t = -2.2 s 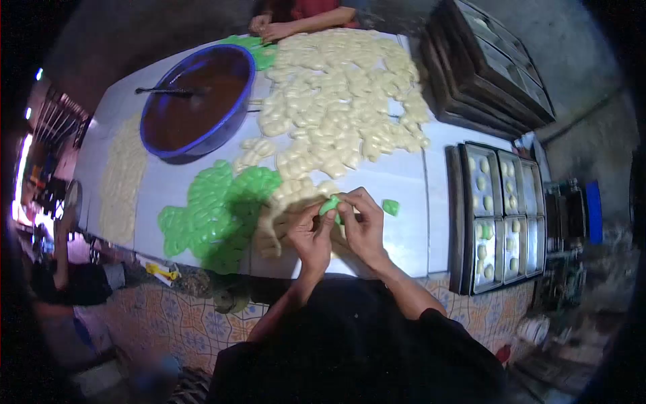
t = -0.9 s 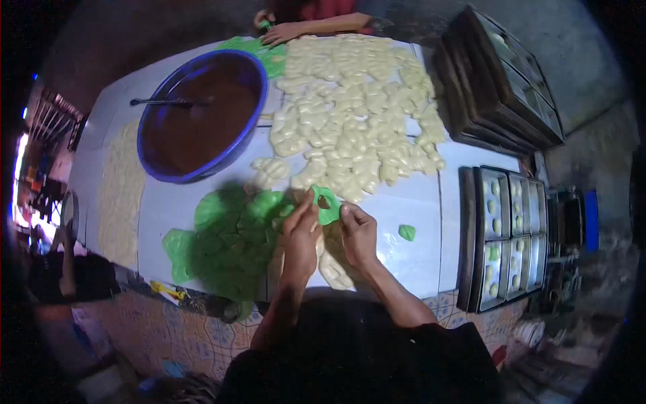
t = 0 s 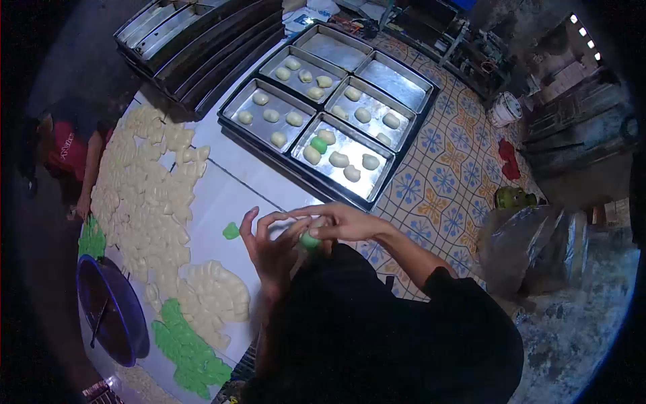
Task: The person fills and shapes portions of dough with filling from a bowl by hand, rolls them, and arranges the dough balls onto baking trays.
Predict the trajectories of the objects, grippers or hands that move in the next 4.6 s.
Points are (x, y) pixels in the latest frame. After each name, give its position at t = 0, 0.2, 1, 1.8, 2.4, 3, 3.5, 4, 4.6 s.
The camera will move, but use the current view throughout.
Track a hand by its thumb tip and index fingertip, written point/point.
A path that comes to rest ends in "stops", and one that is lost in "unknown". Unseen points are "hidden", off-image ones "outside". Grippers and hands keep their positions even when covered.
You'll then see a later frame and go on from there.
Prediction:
green dough portion: (310, 239) (341, 148) hidden hidden hidden (345, 150) stops
green dough portion: (231, 231) (231, 231) (211, 295) (128, 311) (154, 299) (238, 265) (334, 165) (329, 170) (329, 170)
left hand: (287, 230)/(283, 211) (267, 223)/(250, 205) (193, 315)/(190, 306) (105, 302)/(123, 306) (131, 326)/(140, 304) (229, 262)/(224, 256) (284, 210)/(281, 199) (232, 266)/(226, 259) (207, 373)/(203, 371)
right hand: (311, 222)/(297, 211) (346, 155)/(338, 143) (197, 310)/(184, 307) (134, 311)/(133, 282) (157, 310)/(150, 302) (224, 257)/(216, 246) (336, 174)/(330, 161) (365, 184)/(351, 175) (182, 319)/(178, 319)

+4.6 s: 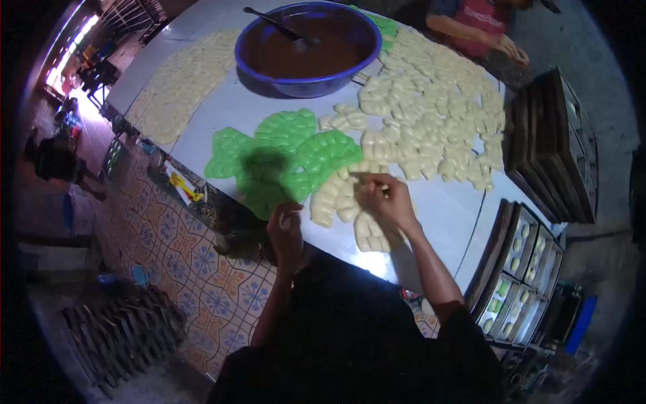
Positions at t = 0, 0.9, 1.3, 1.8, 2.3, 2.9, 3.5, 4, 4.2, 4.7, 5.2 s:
green dough portion: hidden (283, 159) (381, 151) (374, 189) (411, 201) (404, 140) (346, 70) (410, 184) (428, 222) (480, 316) (490, 324)
green dough portion: hidden hidden hidden (520, 259) (463, 224) stops
left hand: (294, 210)/(296, 203) (286, 168)/(269, 149) (337, 179)/(345, 149) (389, 192)/(392, 200) (404, 197)/(411, 183) (330, 108)/(394, 119) (350, 48)/(347, 71) (408, 187)/(412, 171) (430, 221)/(428, 220) (491, 326)/(502, 312) (477, 345)/(485, 329)
right hand: (373, 184)/(367, 176) (283, 167)/(282, 155) (373, 152)/(389, 144) (528, 249)/(530, 243) (417, 198)/(420, 184) (403, 166)/(393, 133) (386, 146)/(392, 137) (414, 193)/(420, 179) (442, 227)/(445, 216) (485, 322)/(493, 310) (491, 335)/(501, 326)

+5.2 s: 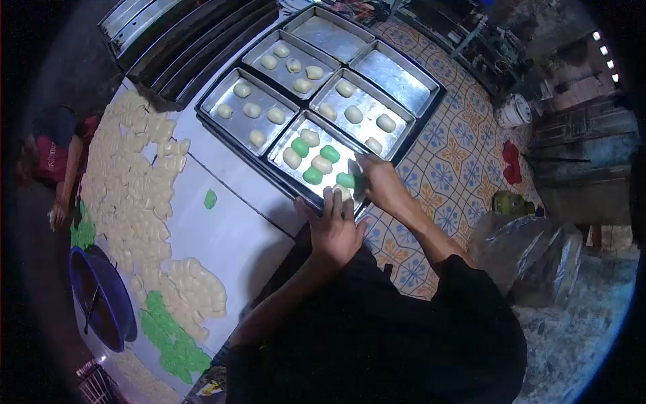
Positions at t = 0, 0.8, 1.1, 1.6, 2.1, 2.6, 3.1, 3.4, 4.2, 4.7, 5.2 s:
green dough portion: (210, 199) (194, 231) (166, 308) (124, 309) (105, 303) (142, 304) (209, 264) (304, 193) (352, 109) hidden hidden
left hand: (365, 216)/(347, 195) (187, 294)/(182, 285) (159, 318)/(155, 312) (121, 343)/(115, 315) (88, 304)/(105, 302) (144, 316)/(133, 302) (192, 256)/(196, 249) (276, 210)/(252, 189) (195, 285)/(194, 280) (195, 377)/(190, 375) (190, 367)/(181, 370)
right hand: (364, 183)/(356, 161) (182, 244)/(179, 237) (153, 316)/(153, 312) (132, 325)/(130, 295) (130, 306)/(125, 283) (149, 308)/(133, 304) (200, 258)/(189, 243) (302, 188)/(294, 165) (345, 111)/(345, 94) (174, 343)/(170, 343) (175, 341)/(170, 345)

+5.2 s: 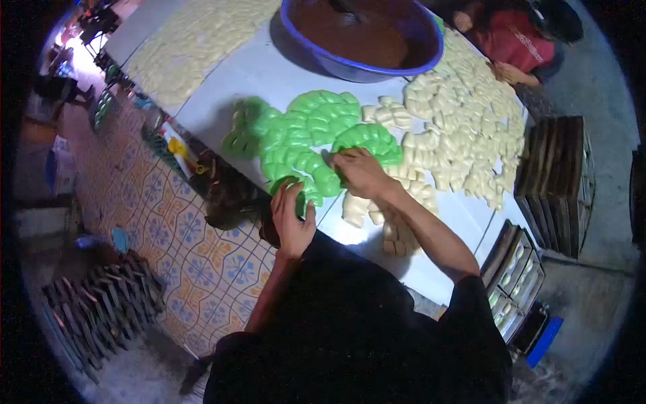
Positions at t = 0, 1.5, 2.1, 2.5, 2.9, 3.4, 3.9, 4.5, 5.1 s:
green dough portion: hidden (480, 246) (496, 277) (503, 293) (465, 249) stops
green dough portion: hidden hidden hidden hidden hidden hidden hidden (388, 170) (421, 157)
green dough strip: hidden hidden hidden hidden hidden (518, 287) (469, 226) stops
left hand: (310, 198)/(300, 179) (488, 224)/(482, 227) (489, 264)/(474, 268) (460, 189)/(455, 210) (496, 254)/(497, 258) (379, 174)/(392, 175) (475, 240)/(468, 205) (361, 163)/(363, 157) (367, 149)/(369, 144)
right hand: (346, 176)/(338, 163) (510, 269)/(525, 247) (483, 271)/(486, 264) (520, 309)/(518, 283) (444, 254)/(456, 231) (526, 290)/(538, 273) (464, 242)/(459, 233) (408, 181)/(405, 167) (456, 152)/(456, 149)

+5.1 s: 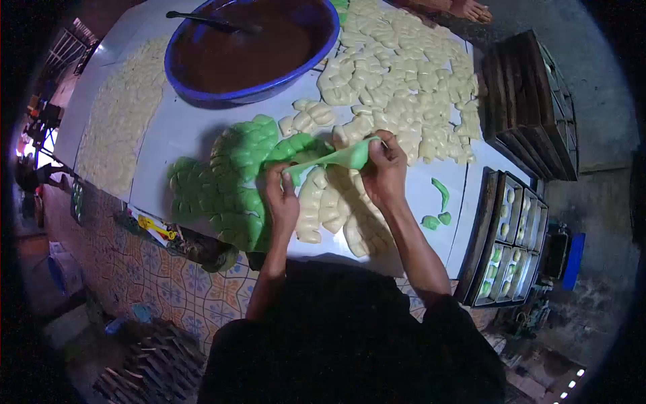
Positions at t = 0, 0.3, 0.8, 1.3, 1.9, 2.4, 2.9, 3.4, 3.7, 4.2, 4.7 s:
green dough portion: (338, 159) (266, 187) (346, 257) (426, 236) (414, 221) (272, 78) (380, 157) (450, 251) (473, 289) (518, 277) (528, 279)
left hand: (285, 171)/(286, 165) (261, 192)/(254, 177) (338, 258)/(328, 248) (410, 230)/(411, 217) (387, 202)/(400, 195) (289, 41)/(282, 64) (357, 133)/(363, 138) (442, 236)/(437, 236) (476, 279)/(477, 269) (460, 241)/(465, 224) (444, 221)/(442, 205)
right hand: (375, 139)/(373, 135) (486, 189)/(486, 178) (349, 271)/(325, 230) (446, 233)/(430, 218) (405, 227)/(395, 188) (391, 175)/(389, 144) (390, 169)/(383, 162) (449, 251)/(451, 240) (468, 279)/(478, 261) (512, 280)/(518, 274) (514, 277)/(520, 267)

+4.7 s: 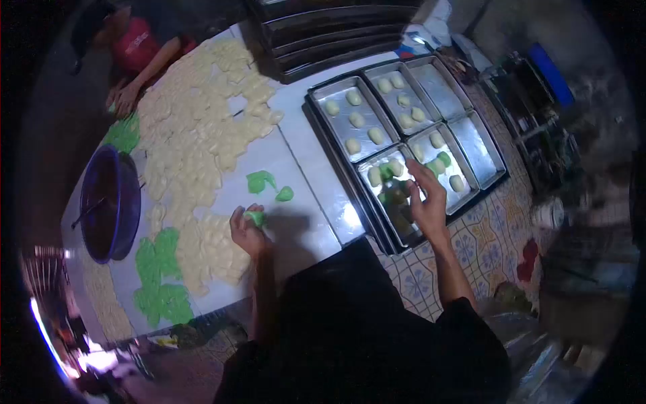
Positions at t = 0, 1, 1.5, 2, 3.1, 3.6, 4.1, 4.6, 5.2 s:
green dough portion: (285, 194) (285, 194) (285, 194) (285, 194) hidden (268, 199) (262, 226) (218, 221) (116, 201)
green dough portion: (254, 217) (148, 266) (118, 221) (137, 234) (434, 147) (432, 139) (432, 141) (361, 168) hidden
left hand: (252, 211)/(241, 200) (154, 263)/(155, 253) (108, 190)/(118, 197) (120, 233)/(148, 218) (321, 189)/(309, 170) (266, 199)/(263, 188) (252, 216)/(256, 206) (212, 230)/(203, 214) (92, 224)/(108, 198)
right hand: (404, 184)/(403, 165) (144, 271)/(144, 258) (143, 248)/(153, 208) (164, 224)/(163, 224) (420, 158)/(418, 141) (436, 143)/(434, 130) (426, 147)/(429, 132) (208, 222)/(202, 213) (137, 237)/(146, 203)

